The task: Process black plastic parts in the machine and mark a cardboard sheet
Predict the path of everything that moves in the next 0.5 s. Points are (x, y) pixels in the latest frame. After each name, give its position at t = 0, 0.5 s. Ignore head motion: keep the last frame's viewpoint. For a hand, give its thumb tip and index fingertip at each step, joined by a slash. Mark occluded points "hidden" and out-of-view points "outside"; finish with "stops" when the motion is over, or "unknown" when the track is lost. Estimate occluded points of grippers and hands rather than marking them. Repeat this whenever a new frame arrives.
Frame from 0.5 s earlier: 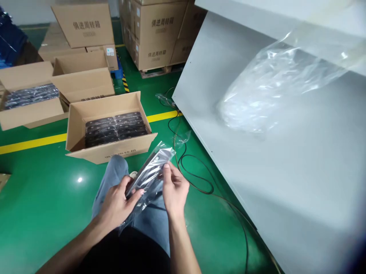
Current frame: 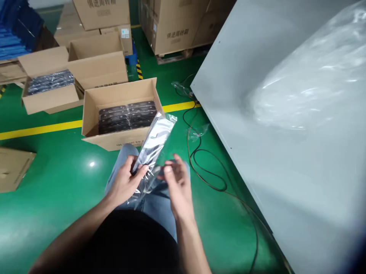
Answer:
black plastic part in clear bag: (151, 151) (137, 153)
left hand: (147, 165)/(143, 163) (133, 152)/(141, 159)
right hand: (163, 164)/(170, 154) (154, 189)/(152, 170)

